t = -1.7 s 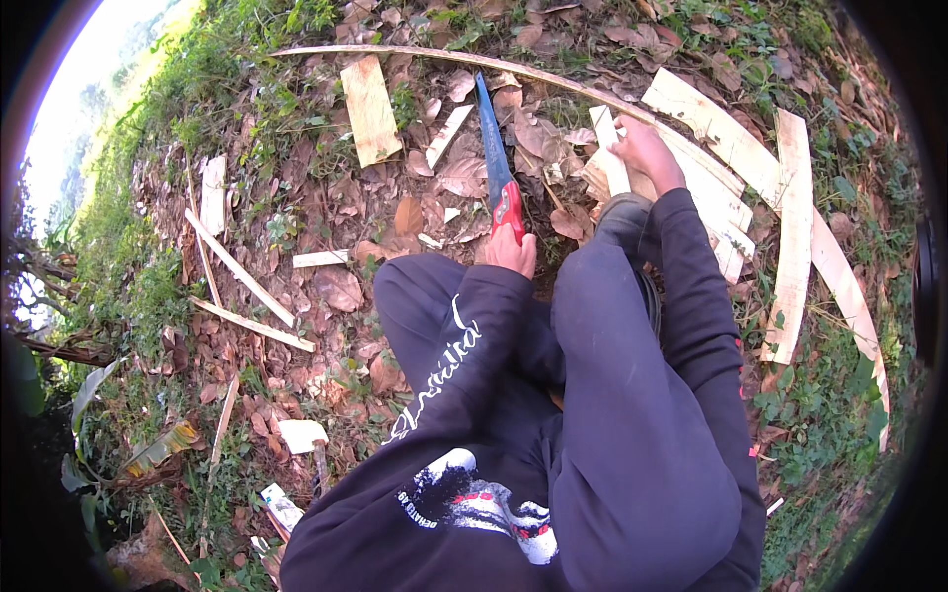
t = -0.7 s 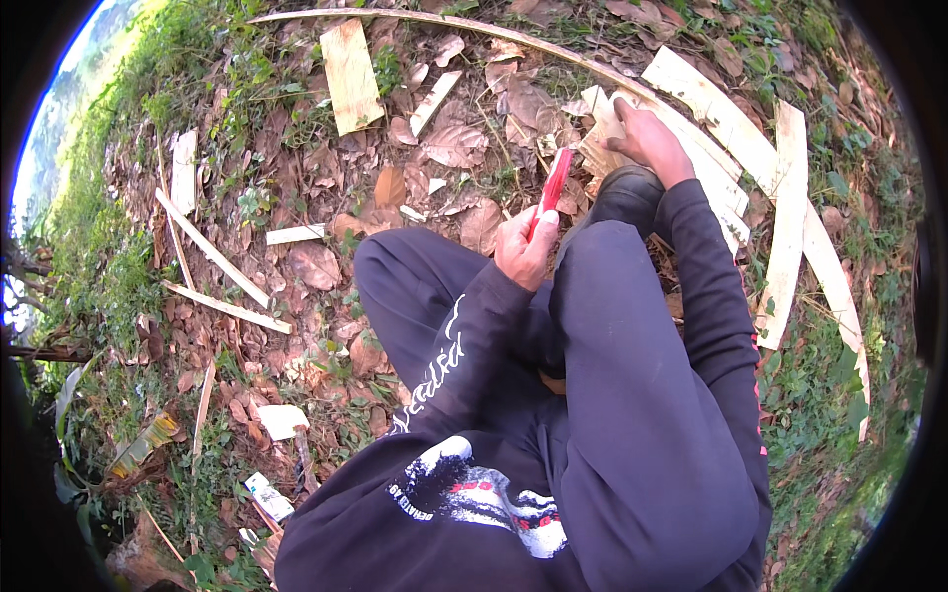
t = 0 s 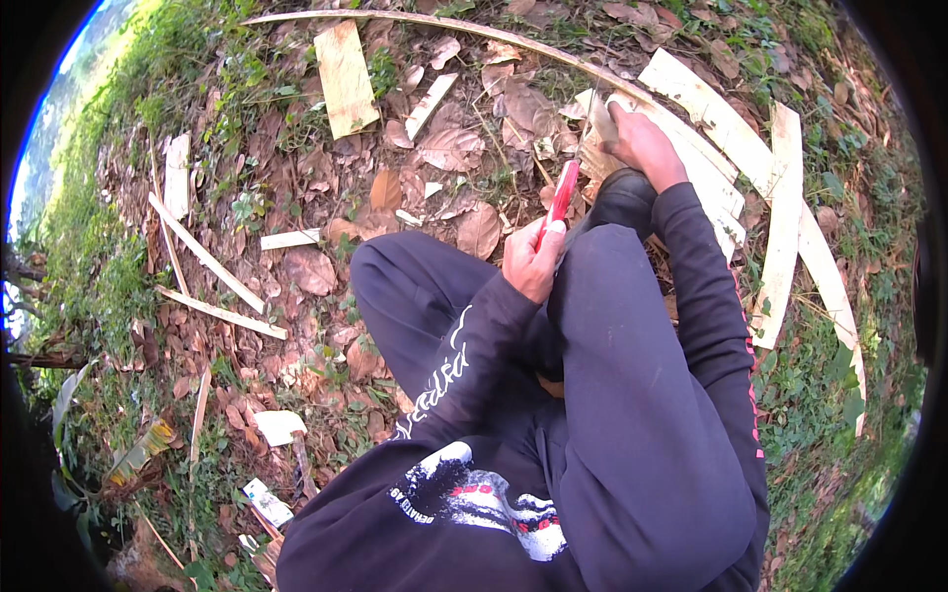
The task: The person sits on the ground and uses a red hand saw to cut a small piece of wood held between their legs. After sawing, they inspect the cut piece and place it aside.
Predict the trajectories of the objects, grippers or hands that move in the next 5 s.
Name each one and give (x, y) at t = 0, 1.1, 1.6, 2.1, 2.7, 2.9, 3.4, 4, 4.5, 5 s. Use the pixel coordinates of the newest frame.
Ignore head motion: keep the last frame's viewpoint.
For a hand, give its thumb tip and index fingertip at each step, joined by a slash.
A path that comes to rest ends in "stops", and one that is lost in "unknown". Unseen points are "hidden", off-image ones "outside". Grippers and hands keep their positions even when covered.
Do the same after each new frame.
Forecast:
hand saw with red handle: (570, 166) (572, 179) (574, 172) (574, 173) (587, 163) (591, 112) (545, 130) (582, 149) (578, 154) (592, 133)
short wooden strip: (604, 121) (625, 137) (620, 144) (609, 133) (645, 160) (645, 160) (645, 160) (636, 152) stops
left hand: (557, 225)/(556, 248) (551, 234)/(550, 266) (557, 223)/(552, 255) (568, 232)/(563, 258) (592, 240)/(581, 241) (584, 178)/(579, 182) (545, 231)/(553, 234) (565, 229)/(565, 232) (567, 226)/(563, 236) (582, 209)/(582, 213)
right hand: (603, 145)/(620, 120) (605, 121)/(625, 110) (610, 130)/(614, 110) (605, 150)/(612, 121) (696, 140)/(698, 108) unknown

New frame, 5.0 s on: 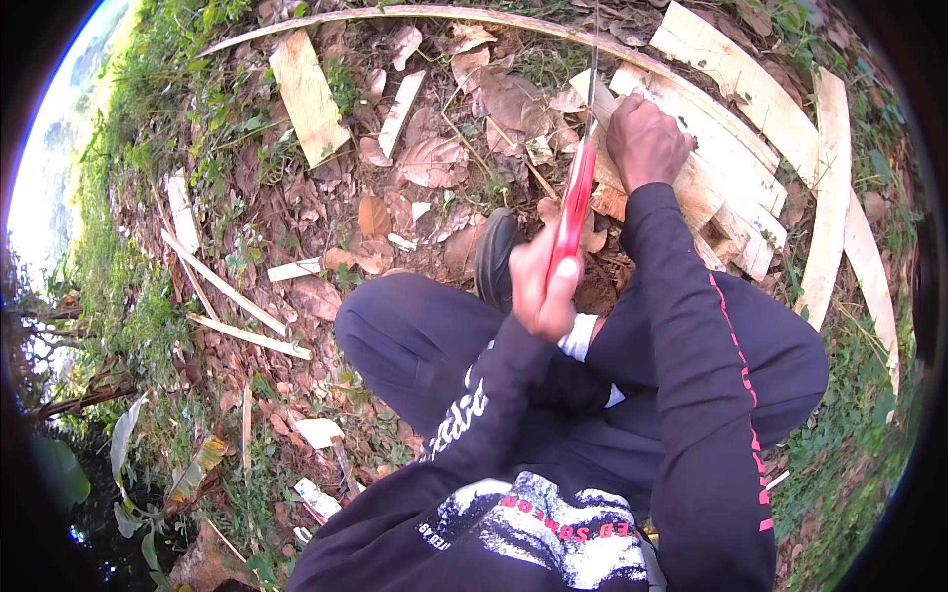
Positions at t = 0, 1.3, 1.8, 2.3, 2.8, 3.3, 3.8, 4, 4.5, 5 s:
hand saw with red handle: (587, 148) (587, 113) (593, 73) (591, 112) (570, 242) (586, 174) (551, 188) (542, 220) (356, 291) (322, 305)
short wooden strip: (652, 148) (652, 148) (654, 145) (659, 141) (655, 144) (659, 144) (655, 143) (657, 138) (647, 95) (627, 398)
left hand: (574, 260)/(578, 252) (578, 210)/(590, 209) (589, 137)/(595, 157) (579, 213)/(588, 217) (548, 354)/(561, 318) (566, 286)/(579, 269) (531, 296)/(539, 296) (521, 328)/(525, 320) (316, 419)/(347, 402) (366, 355)/(351, 355)
right hand: (637, 96)/(636, 126) (635, 91)/(638, 116) (638, 91)/(636, 114) (640, 91)/(637, 114) (636, 91)/(638, 118) (643, 91)/(641, 119) (638, 92)/(637, 117) (639, 89)/(640, 114) (629, 101)/(651, 75) (585, 309)/(631, 218)

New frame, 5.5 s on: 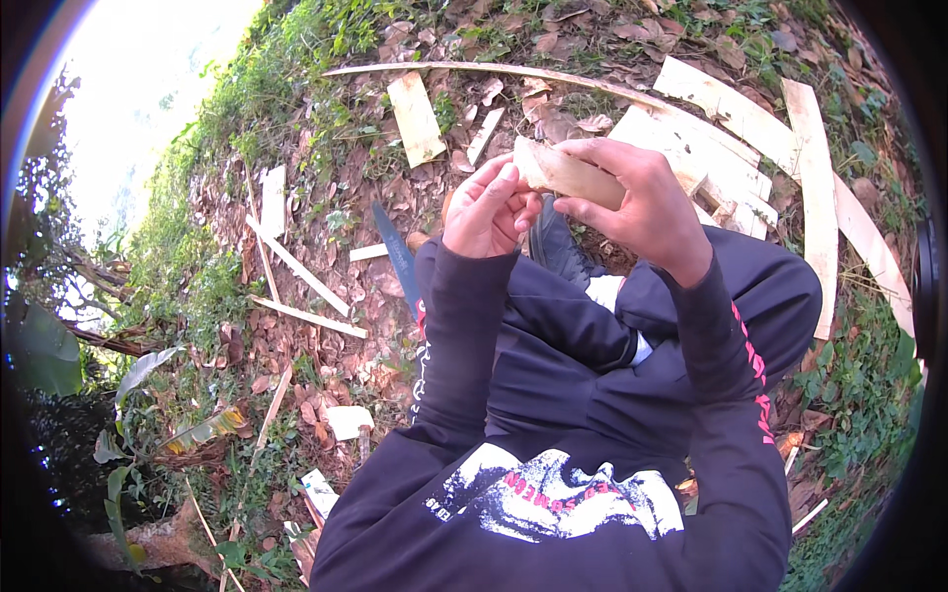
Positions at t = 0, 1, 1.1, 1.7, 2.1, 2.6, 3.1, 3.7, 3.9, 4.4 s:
short wooden strip: (584, 178) (713, 113) (707, 111) (693, 177) (684, 177) (673, 199) (665, 198) (663, 205) stops
short wooden strip: (484, 135) (484, 135) (484, 135) (489, 129) (461, 129) (580, 158) (596, 165) (599, 167) stops
tiny wood offcut: (526, 160) (350, 170) (362, 170) (442, 177) stops
left hand: (500, 170)/(527, 156) (357, 183)/(345, 176) (367, 192)/(349, 181) (496, 149)/(482, 136) (466, 138)/(464, 140) (576, 168)/(581, 153) (595, 174)/(599, 154) (599, 178)/(603, 157) stops
right hand: (566, 205)/(572, 154) (693, 113)/(702, 100) (685, 112)/(692, 100) (681, 140)/(681, 143) (674, 141)/(671, 138) (654, 164)/(651, 156) (647, 164)/(645, 160) (640, 167)/(639, 167) stops

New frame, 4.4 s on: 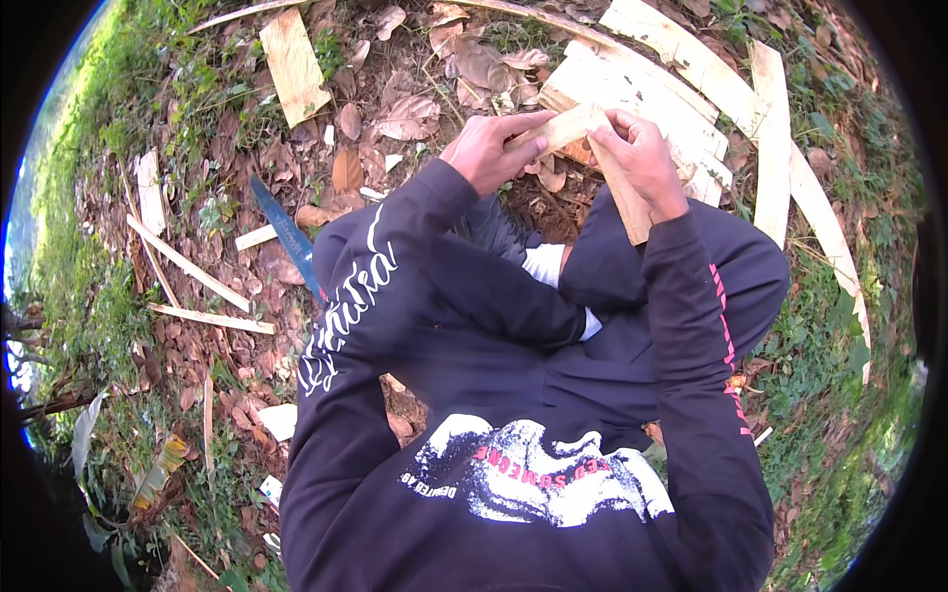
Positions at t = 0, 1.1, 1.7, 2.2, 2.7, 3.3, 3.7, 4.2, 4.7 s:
short wooden strip: (619, 178) (637, 171) (620, 183) (605, 199) (623, 173) (627, 170) (622, 173) stops
short wooden strip: (551, 133) (564, 99) (555, 102) (547, 97) (560, 97) (527, 111) (513, 111) (534, 122) (549, 125)
left hand: (544, 141)/(551, 113) (498, 112)/(527, 93) (509, 114)/(522, 112) (523, 107)/(522, 106) (478, 67)/(515, 81) (508, 112)/(515, 94) (497, 99)/(512, 98) (528, 132)/(542, 103) (536, 141)/(548, 114)
right hand: (594, 126)/(585, 126) (632, 104)/(619, 106) (611, 114)/(598, 120) (592, 126)/(579, 136) (620, 106)/(607, 104) (633, 104)/(618, 108) (628, 106)/(609, 111) (603, 117)/(597, 102) (603, 117)/(595, 105)

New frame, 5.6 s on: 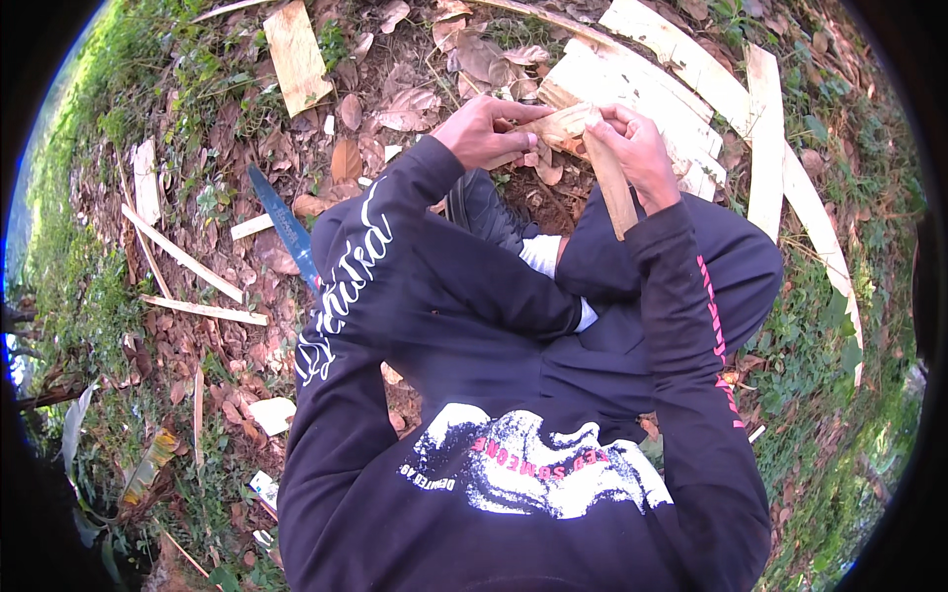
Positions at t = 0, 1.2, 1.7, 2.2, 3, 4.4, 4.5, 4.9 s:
short wooden strip: (609, 176) (604, 172) (608, 176) (606, 173) (608, 179) (727, 106) stops
short wooden strip: (548, 126) (547, 123) (549, 126) (549, 122) (550, 119) (697, 13) stops
left hand: (535, 140)/(550, 111) (530, 132)/(546, 112) (536, 134)/(556, 108) (534, 128)/(559, 103) (535, 128)/(563, 103) (355, 120)/(359, 112) stops
right hand: (592, 123)/(585, 117) (588, 117)/(577, 108) (592, 118)/(580, 115) (588, 115)/(578, 114) (595, 111)/(583, 107) (760, 57)/(747, 44) stops

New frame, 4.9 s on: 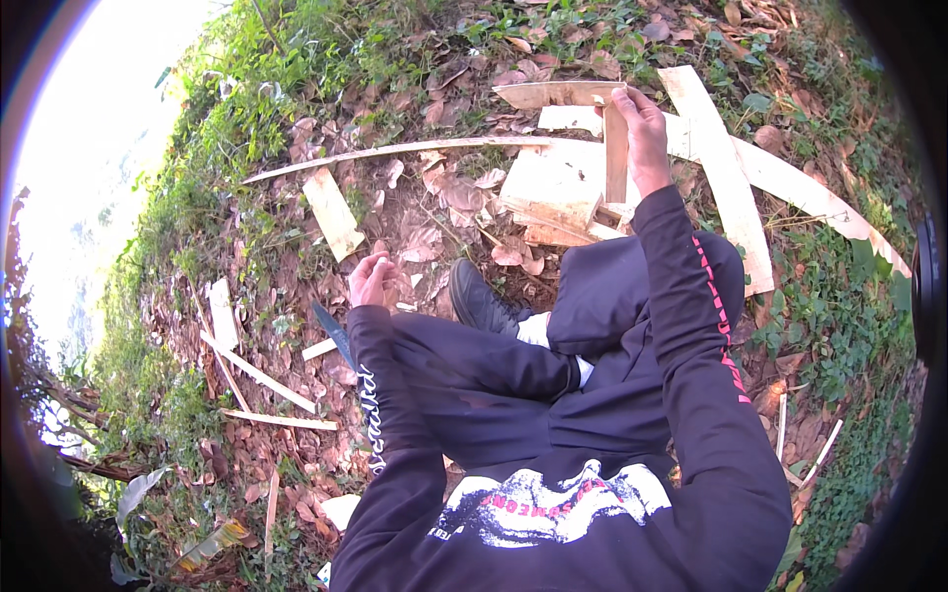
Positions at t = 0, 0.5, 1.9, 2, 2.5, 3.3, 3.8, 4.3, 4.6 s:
short wooden strip: (616, 149) (616, 148) (616, 153) (608, 160) (524, 245) (525, 255) stops
short wooden strip: (558, 95) (567, 87) (568, 90) (553, 100) (459, 229) (463, 238) stops
left hand: (383, 258)/(385, 254) (383, 260)/(385, 255) (387, 261)/(389, 256) (391, 261)/(393, 256) (431, 255)/(419, 227) (444, 257)/(447, 240) stops
right hand: (618, 92)/(608, 89) (625, 91)/(614, 89) (623, 94)/(615, 89) (608, 101)/(601, 93) (498, 202)/(486, 195) (500, 212)/(487, 205) stops

